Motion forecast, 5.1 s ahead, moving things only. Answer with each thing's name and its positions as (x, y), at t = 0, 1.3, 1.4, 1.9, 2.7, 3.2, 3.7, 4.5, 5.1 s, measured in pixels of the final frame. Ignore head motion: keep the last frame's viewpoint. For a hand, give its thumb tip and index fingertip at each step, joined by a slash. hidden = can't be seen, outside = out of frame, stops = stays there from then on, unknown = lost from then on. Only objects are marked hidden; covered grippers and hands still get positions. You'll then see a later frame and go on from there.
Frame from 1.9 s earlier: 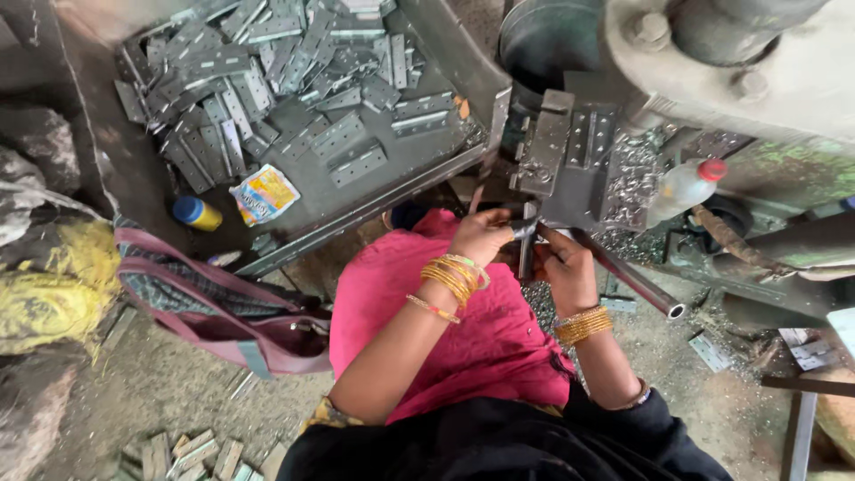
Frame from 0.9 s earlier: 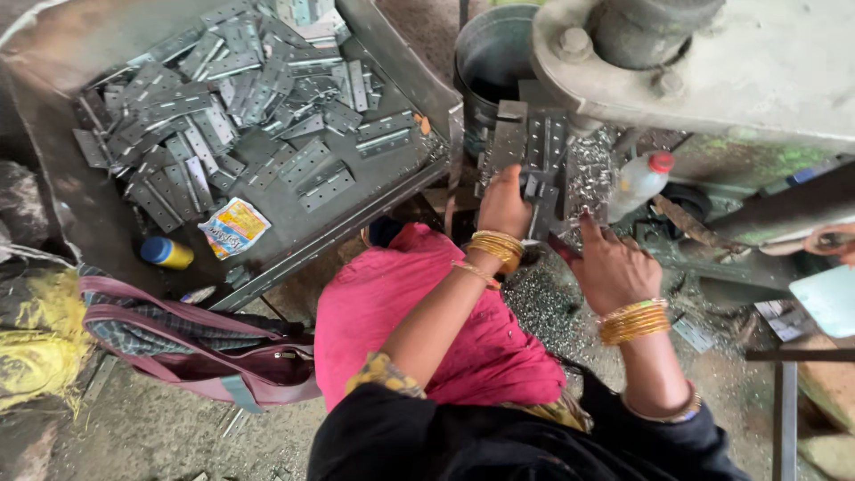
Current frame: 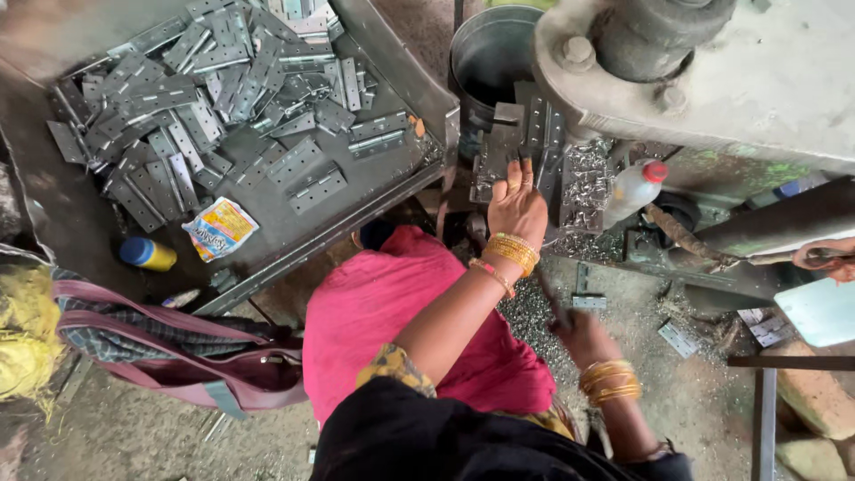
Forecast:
steel hinge: (533, 171) (538, 232) (553, 217) (537, 222) (538, 180) (540, 172) (434, 162) hidden hidden
steel hinge: (378, 126) (378, 126) (378, 126) (378, 126) (378, 126) (378, 126) (378, 126) (398, 222) (485, 267)
bent metal lever handle: (550, 297) (554, 298) (552, 302) (555, 299) (545, 317) (556, 313) (536, 319) (592, 296) (592, 296)
left hand: (527, 220)/(524, 213) (532, 249)/(538, 230) (546, 235)/(551, 214) (521, 239)/(517, 232) (528, 215)/(524, 201) (526, 214)/(523, 204) (425, 178)/(422, 159) (383, 239)/(389, 239) (473, 268)/(480, 257)
right hand: (549, 337)/(564, 339) (562, 318)/(585, 294) (558, 318)/(579, 294) (551, 320)/(578, 298) (538, 346)/(557, 339) (542, 351)/(558, 343) (533, 346)/(544, 337) (489, 304)/(507, 277) (489, 296)/(487, 261)

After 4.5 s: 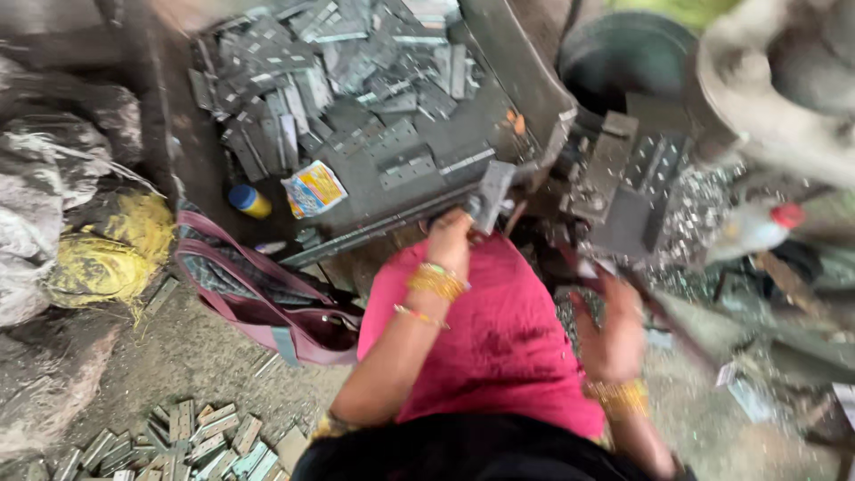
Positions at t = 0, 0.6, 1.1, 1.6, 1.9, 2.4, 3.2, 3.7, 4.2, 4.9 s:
steel hinge: (490, 196) (579, 259) (619, 263) (621, 244) (656, 199) (667, 190) (668, 184) (671, 163) (666, 204) (659, 221)
bent metal lever handle: (657, 311) (657, 311) (657, 311) (657, 311) (668, 277) (638, 322) (626, 329) (632, 324) (644, 319) (649, 312)
left hand: (472, 210)/(478, 212) (563, 258)/(572, 247) (606, 246)/(610, 245) (604, 226)/(606, 218) (646, 223)/(637, 203) (651, 219)/(649, 202) (653, 211)/(653, 200) (644, 206)/(645, 194) (638, 231)/(641, 206) (641, 241)/(640, 231)
right hand: (578, 299)/(603, 275) (582, 290)/(586, 253) (633, 281)/(621, 257) (650, 279)/(665, 235) (689, 307)/(708, 272) (633, 339)/(647, 341) (625, 344)/(639, 352) (628, 353)/(639, 353) (643, 341)/(665, 339) (642, 337)/(665, 336)

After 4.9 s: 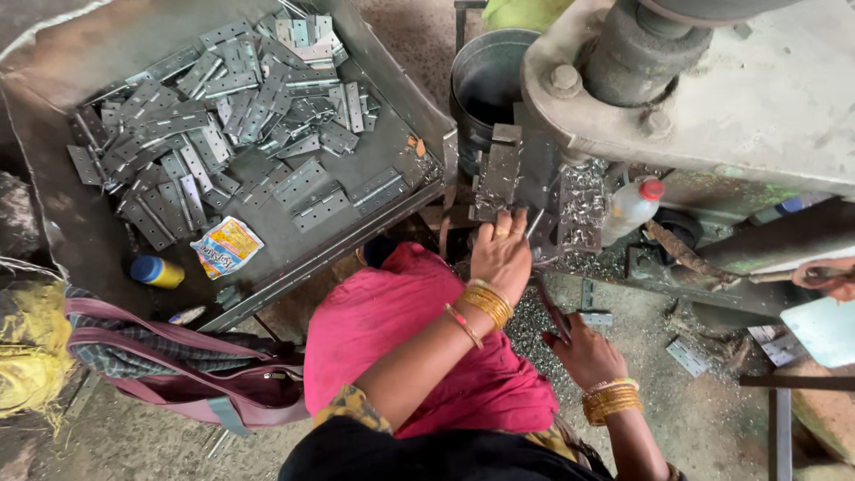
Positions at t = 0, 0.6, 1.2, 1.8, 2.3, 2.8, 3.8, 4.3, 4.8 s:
steel hinge: (534, 227) (535, 203) (536, 182) (489, 207) hidden hidden hidden hidden hidden
steel hinge: (378, 191) (378, 191) (378, 191) (378, 191) (368, 188) (503, 188) (528, 184) (532, 183) (534, 175)
bent metal lever handle: (553, 309) (558, 325) (545, 329) (548, 329) (540, 335) (542, 315) (551, 308) (543, 322) (550, 322)
left hand: (524, 247)/(523, 239) (526, 232)/(522, 221) (523, 219)/(519, 206) (473, 209)/(469, 196) (387, 201)/(373, 169) (487, 205)/(478, 189) (525, 220)/(522, 205) (523, 215)/(522, 203) (520, 211)/(521, 199)
right hand: (548, 333)/(569, 328) (554, 344)/(566, 343) (545, 344)/(558, 340) (540, 357)/(555, 355) (541, 360)/(553, 358) (540, 343)/(556, 341) (553, 341)/(567, 339) (545, 338)/(558, 338) (546, 347)/(558, 347)

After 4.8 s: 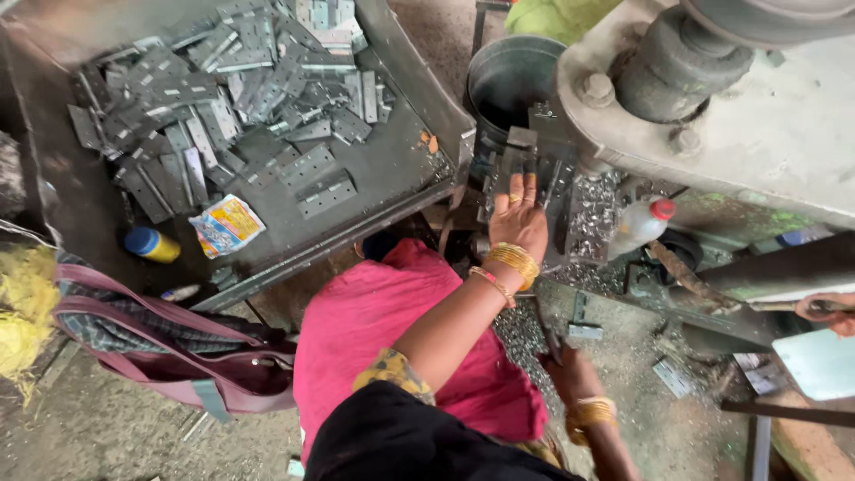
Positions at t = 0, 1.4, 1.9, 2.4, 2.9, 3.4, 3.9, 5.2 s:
steel hinge: (548, 182) (544, 212) (545, 208) (546, 206) (550, 193) (548, 183) (419, 188) hidden
steel hinge: (309, 168) (309, 168) (309, 168) (309, 168) (309, 168) (309, 168) (309, 168) (552, 223)
bent metal lever handle: (548, 330) (560, 311) (556, 323) (548, 343) (547, 328) (555, 320) (545, 341) (560, 322)
left hand: (530, 217)/(531, 205) (531, 243)/(526, 235) (533, 247)/(528, 233) (538, 236)/(534, 227) (534, 233)/(533, 227) (526, 241)/(527, 223) (413, 212)/(410, 196) (546, 253)/(542, 231)
right hand: (542, 354)/(553, 355) (553, 336)/(575, 331) (546, 352)/(559, 355) (547, 352)/(560, 355) (545, 353)/(554, 353) (548, 357)/(559, 356) (540, 367)/(549, 369) (553, 339)/(573, 340)

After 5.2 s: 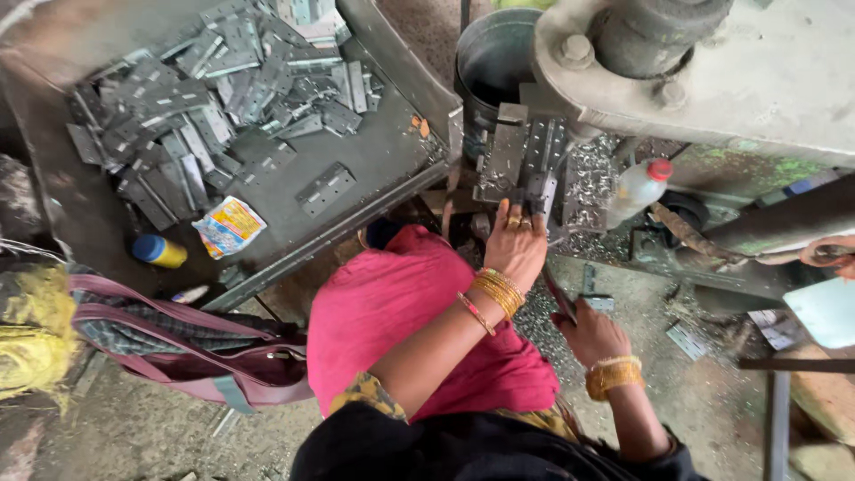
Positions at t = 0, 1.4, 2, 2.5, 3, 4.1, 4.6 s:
steel hinge: (540, 198) (542, 177) (540, 159) (539, 154) (541, 161) (549, 193) (538, 193)
bent metal lever handle: (560, 297) (554, 305) (560, 303) (558, 298) (554, 316) (563, 299) (563, 291)
left hand: (538, 229)/(532, 208) (539, 218)/(528, 208) (534, 202)/(528, 199) (536, 191)/(531, 180) (535, 184)/(528, 177) (558, 207)/(556, 197) (531, 226)/(528, 219)
right hand: (553, 314)/(574, 314) (556, 327)/(570, 326) (554, 330)/(570, 333) (554, 331)/(562, 331) (553, 329)/(568, 326) (556, 316)/(576, 303) (560, 318)/(580, 307)

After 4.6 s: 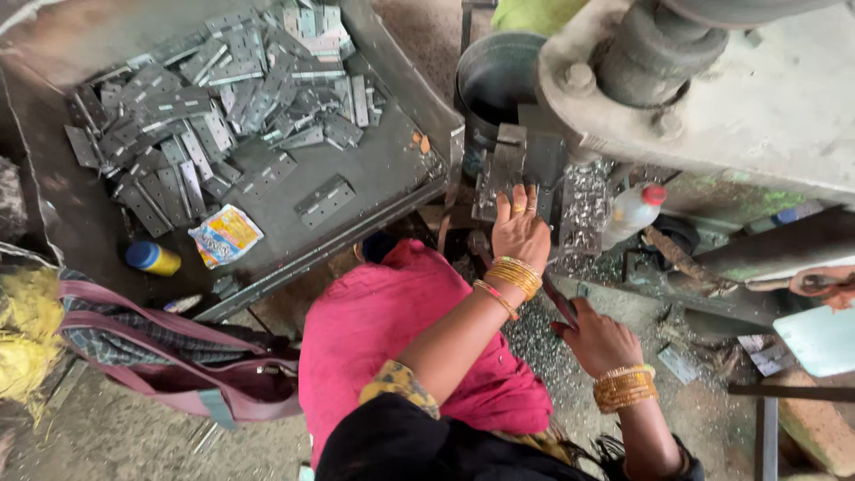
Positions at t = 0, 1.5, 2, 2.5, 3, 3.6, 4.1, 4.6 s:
steel hinge: (538, 204) (534, 179) (497, 201) hidden hidden hidden hidden hidden
steel hinge: (325, 202) (325, 202) (325, 202) (331, 202) (313, 195) (544, 210) (546, 188) (543, 180)
bent metal lever handle: (560, 302) (543, 327) (546, 328) (547, 329) (542, 324) (562, 310) (563, 310) (547, 331)
left hand: (530, 237)/(527, 229) (526, 219)/(524, 206) (482, 213)/(481, 190) (322, 220)/(309, 189) (321, 216)/(322, 196) (538, 233)/(532, 223) (536, 227)/(530, 216) (534, 213)/(530, 201)
right hand: (556, 329)/(576, 319) (541, 349)/(553, 353) (541, 360)/(555, 358) (542, 359)/(552, 355) (537, 356)/(551, 352) (563, 338)/(579, 341) (557, 346)/(569, 343) (547, 349)/(559, 347)

